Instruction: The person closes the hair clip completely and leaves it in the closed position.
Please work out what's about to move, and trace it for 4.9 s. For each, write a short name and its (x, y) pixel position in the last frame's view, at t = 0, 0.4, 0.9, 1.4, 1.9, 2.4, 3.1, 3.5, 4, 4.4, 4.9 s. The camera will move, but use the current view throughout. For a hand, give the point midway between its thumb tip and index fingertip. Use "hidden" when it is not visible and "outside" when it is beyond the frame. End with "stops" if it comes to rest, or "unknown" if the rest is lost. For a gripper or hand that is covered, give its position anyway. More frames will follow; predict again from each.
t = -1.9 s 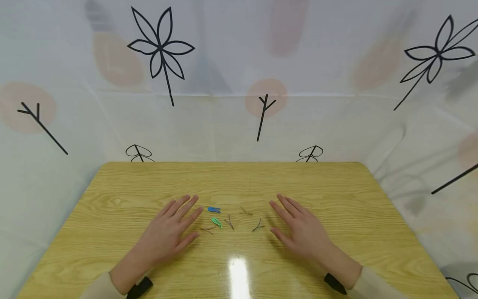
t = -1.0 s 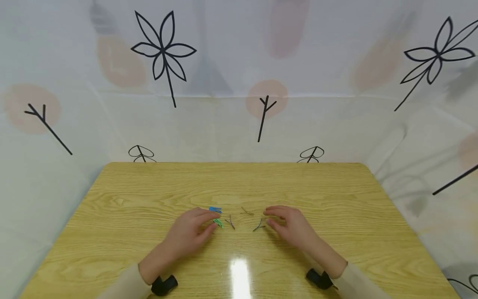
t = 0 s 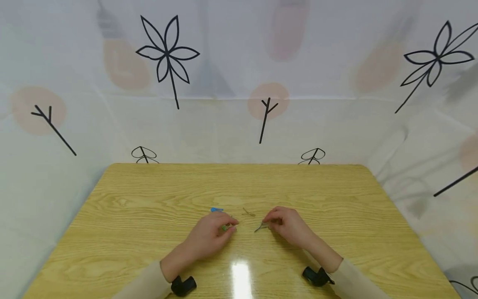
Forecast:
left hand: (244, 228) (250, 227) (257, 229) (262, 230) (261, 232) (262, 231) (262, 232) (263, 232) (263, 228) stops

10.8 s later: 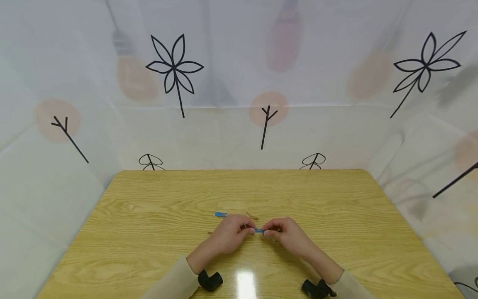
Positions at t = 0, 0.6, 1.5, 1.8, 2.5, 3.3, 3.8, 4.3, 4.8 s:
blue snap hair clip: (259, 230) (260, 232) (260, 234) (261, 234) (261, 234) (260, 237) (260, 241) stops
left hand: (263, 232) (264, 234) (263, 234) (264, 235) (264, 235) (264, 238) (263, 241) stops
right hand: (270, 233) (271, 233) (271, 234) (271, 234) (271, 235) (270, 237) (270, 241) stops

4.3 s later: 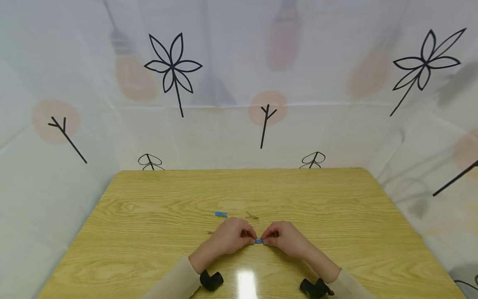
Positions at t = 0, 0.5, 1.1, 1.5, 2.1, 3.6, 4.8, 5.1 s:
left hand: (263, 242) (262, 241) (261, 235) (259, 224) (256, 215) stops
right hand: (269, 242) (270, 241) (270, 236) (271, 225) (265, 217) stops

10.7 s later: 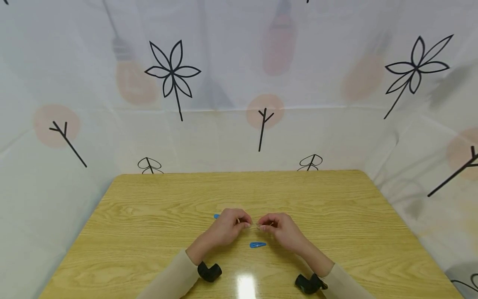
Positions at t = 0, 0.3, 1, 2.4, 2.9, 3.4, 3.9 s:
yellow snap hair clip: (255, 225) (255, 226) (255, 226) (256, 230) (256, 234) stops
left hand: (258, 226) (258, 227) (258, 228) (259, 233) stops

